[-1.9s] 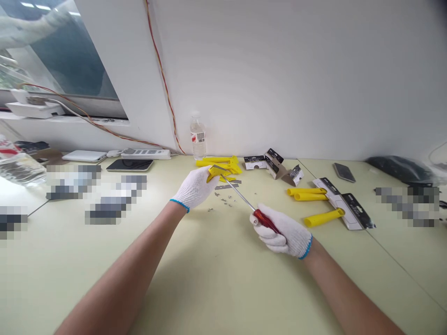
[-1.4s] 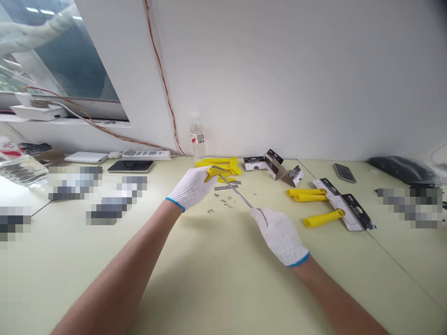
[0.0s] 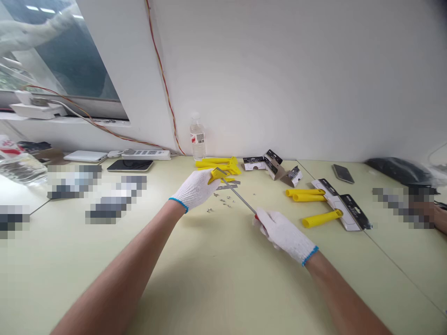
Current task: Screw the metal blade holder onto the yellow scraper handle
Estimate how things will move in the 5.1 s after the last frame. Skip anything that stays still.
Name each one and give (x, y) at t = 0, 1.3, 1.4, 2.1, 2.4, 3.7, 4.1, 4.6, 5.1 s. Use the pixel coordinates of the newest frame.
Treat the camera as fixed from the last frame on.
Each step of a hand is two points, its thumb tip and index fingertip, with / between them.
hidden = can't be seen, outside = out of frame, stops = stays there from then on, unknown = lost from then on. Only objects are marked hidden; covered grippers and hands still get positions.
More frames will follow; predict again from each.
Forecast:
red-handled screwdriver: (251, 209) (252, 209) (254, 210) (252, 209) (253, 209) (252, 208) (252, 208) (252, 209) (264, 206)
right hand: (255, 211)/(259, 226) (256, 213)/(264, 224) (259, 210)/(264, 226) (255, 217)/(261, 226) (260, 220)/(261, 221) (261, 216)/(263, 217) (261, 215)/(264, 227) (254, 215)/(266, 225) (269, 214)/(277, 218)

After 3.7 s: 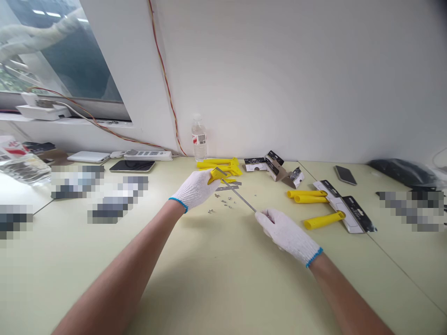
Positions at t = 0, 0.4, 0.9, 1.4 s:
red-handled screwdriver: (254, 209) (254, 209) (254, 210) (266, 207)
right hand: (263, 217)/(264, 219) (263, 216)/(266, 228) (256, 216)/(267, 226) (271, 215)/(279, 219)

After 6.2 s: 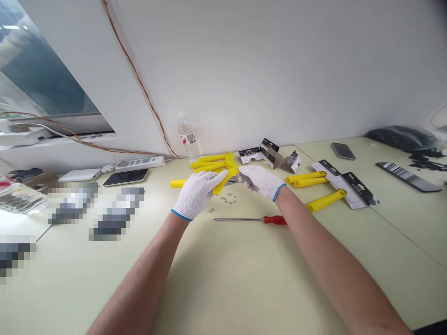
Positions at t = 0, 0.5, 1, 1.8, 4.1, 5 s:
yellow scraper handle: (207, 181) (214, 167) (213, 169) (213, 174) stops
yellow blade holder plate: (227, 179) (237, 179) (246, 180) (231, 182) (232, 180) (231, 174)
left hand: (210, 185)/(225, 173) (223, 161)/(220, 156) unknown

